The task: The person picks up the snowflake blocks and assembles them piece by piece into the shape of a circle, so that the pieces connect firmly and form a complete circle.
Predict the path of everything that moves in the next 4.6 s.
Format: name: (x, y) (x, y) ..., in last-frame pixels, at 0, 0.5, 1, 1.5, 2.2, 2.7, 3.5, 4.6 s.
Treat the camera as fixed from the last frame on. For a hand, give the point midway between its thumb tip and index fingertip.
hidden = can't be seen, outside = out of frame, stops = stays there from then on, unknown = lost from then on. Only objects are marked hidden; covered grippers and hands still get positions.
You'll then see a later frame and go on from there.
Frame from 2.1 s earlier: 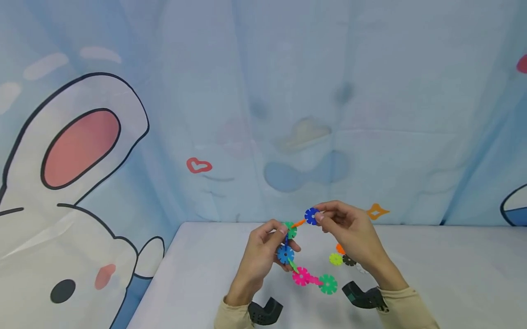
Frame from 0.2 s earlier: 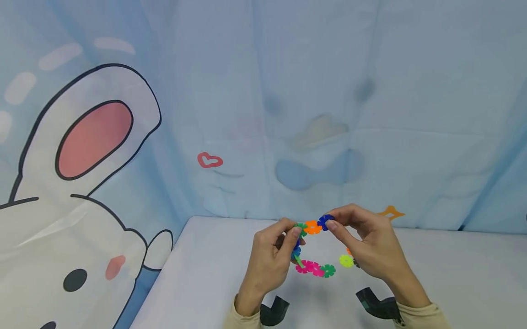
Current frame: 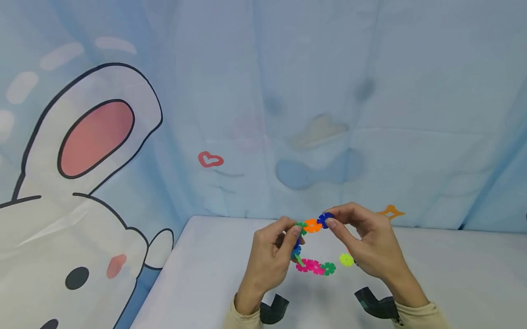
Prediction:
multicolored snowflake block chain: (297, 250) (299, 252) (304, 252) (293, 253) (289, 258) (295, 265) (293, 271) (287, 276)
yellow snowflake block: (347, 260) (347, 260) (347, 260) (347, 260) (348, 264) (334, 230) (317, 227) (312, 233)
left hand: (316, 229) (318, 230) (313, 227) (301, 221) (297, 219) (304, 223) (312, 227) (314, 229)
right hand: (340, 221) (339, 220) (345, 209) (358, 250) (359, 256) (346, 228) (334, 224) (331, 229)

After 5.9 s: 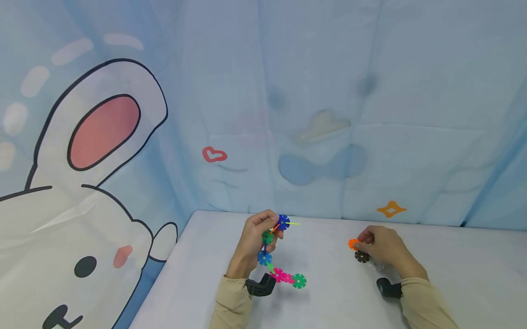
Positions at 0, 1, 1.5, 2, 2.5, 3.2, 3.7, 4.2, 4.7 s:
multicolored snowflake block chain: (265, 258) (271, 258) (277, 259) (279, 260) (283, 259) (287, 269) (285, 270) (288, 268) (290, 266)
yellow snowflake block: (294, 224) (297, 220) (302, 218) (303, 220) (303, 221) (298, 231) (292, 225) (280, 219) (277, 218)
orange snowflake block: (354, 244) (322, 217) (317, 217) (316, 220) (315, 220) (308, 224) (303, 218) (289, 211) (285, 208)
dark brown snowflake block: (361, 256) (361, 256) (361, 256) (361, 256) (361, 256) (361, 256) (361, 256) (361, 256) (352, 237)
left hand: (292, 219) (298, 216) (301, 215) (304, 217) (306, 218) (310, 218) (308, 215) (294, 212) (293, 211)
right hand: (370, 241) (336, 214) (329, 214) (328, 217) (329, 217) (326, 219) (354, 210) (372, 256) (364, 241)

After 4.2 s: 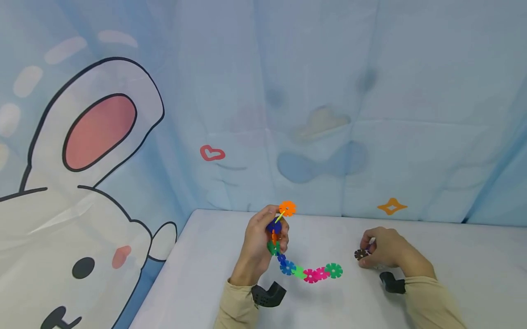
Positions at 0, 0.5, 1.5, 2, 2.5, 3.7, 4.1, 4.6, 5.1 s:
yellow snowflake block: (279, 218) (276, 217) (289, 220) (290, 223) (290, 226) (282, 225) (284, 226) stops
orange snowflake block: (287, 209) (284, 207) (297, 211) (299, 216) (298, 218) stops
dark brown snowflake block: (361, 254) (352, 235) (311, 215) (311, 218) (310, 220) (302, 217) (304, 217) stops
purple snowflake block: (371, 248) (371, 248) hidden hidden hidden (371, 248) (371, 249) (371, 221) (337, 213)
left hand: (293, 211) (292, 210) (304, 210) (307, 213) (308, 215) (301, 216) (301, 219) (301, 218) (306, 218)
right hand: (372, 253) (364, 239) (328, 218) (326, 220) (324, 222) (387, 242) (383, 248) (382, 218) (353, 211)

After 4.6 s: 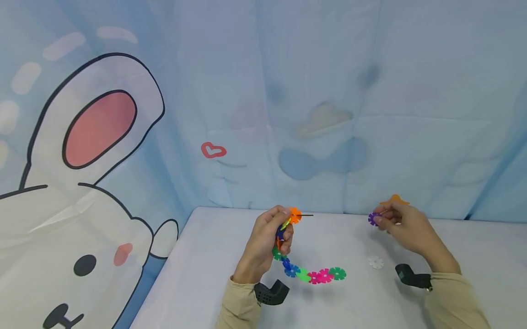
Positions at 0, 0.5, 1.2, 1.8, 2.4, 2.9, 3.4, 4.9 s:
multicolored snowflake block chain: (292, 271) (296, 271) (297, 273) (301, 273) (299, 263) (298, 258) (299, 260) (307, 265)
yellow snowflake block: (286, 224) (286, 226) (288, 230) (280, 223) (273, 217) (268, 215) (268, 217) (272, 229)
orange snowflake block: (295, 215) (297, 215) (300, 217) (301, 218) (280, 206) (273, 204) (273, 207) (275, 217)
dark brown snowflake block: (306, 215) (309, 215) (311, 217) (310, 217) (289, 201) (281, 198) (281, 199) (281, 207)
purple snowflake block: (374, 218) (340, 211) (324, 218) (322, 217) (298, 198) (290, 194) (290, 196) (288, 202)
white snowflake block: (375, 261) (375, 261) (375, 261) (375, 261) (375, 261) (371, 251) (367, 242) (322, 208)
left hand: (303, 216) (308, 216) (311, 215) (312, 217) (291, 207) (286, 206) (285, 205) (292, 205)
right hand: (385, 216) (356, 208) (339, 215) (337, 215) (367, 222) (382, 256) (374, 243) (338, 209)

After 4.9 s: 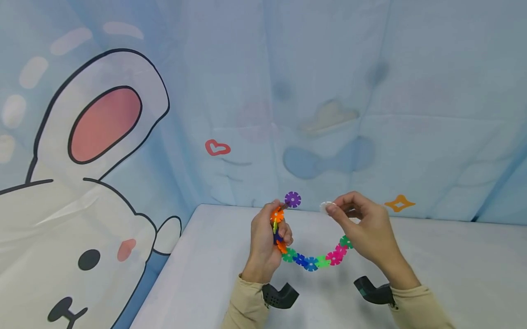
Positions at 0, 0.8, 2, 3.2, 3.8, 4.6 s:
multicolored snowflake block chain: (310, 264) (311, 265) (313, 264) (320, 254) (321, 255) (321, 250)
yellow snowflake block: (275, 228) (284, 231) hidden (280, 234) (282, 236) (283, 237)
orange snowflake block: (278, 216) (289, 220) (286, 221) (282, 222) stops
dark brown snowflake block: (285, 206) (297, 212) (294, 211) hidden hidden hidden
purple snowflake block: (292, 200) (307, 207) (303, 205) (295, 203) (299, 206) (299, 208)
white snowflake block: (327, 207) (321, 212) (316, 210) (309, 204) (313, 208) (315, 209)
left hand: (296, 203) (311, 204) (308, 205) (301, 203) (306, 205) (307, 207)

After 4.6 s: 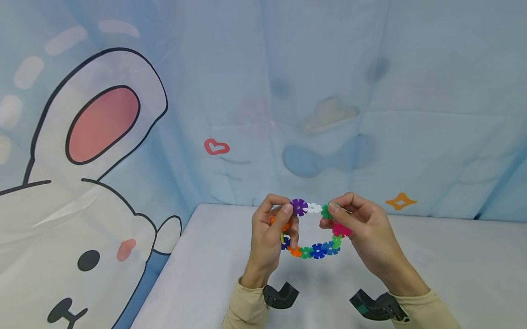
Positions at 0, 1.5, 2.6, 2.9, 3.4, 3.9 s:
multicolored snowflake block chain: (321, 249) (322, 252) (319, 256) (332, 260) (340, 262) (343, 261)
yellow snowflake block: (282, 237) (284, 238) (296, 233) (311, 241) (325, 238) (333, 237)
orange snowflake block: (281, 224) (283, 226) (299, 223) (315, 232) (331, 236) (340, 236)
dark brown snowflake block: hidden hidden (309, 219) (325, 229) (340, 236) (349, 239)
purple snowflake block: (299, 207) (301, 209) (320, 216) (334, 228) (349, 239) (359, 243)
white snowflake block: (314, 208) (315, 211) (330, 221) (343, 233) (359, 245) (365, 252)
left hand: (306, 206) (309, 208) (307, 221) (321, 226) (329, 243) (331, 238)
right hand: (341, 208) (338, 209) (352, 220) (365, 233) (382, 250) (385, 256)

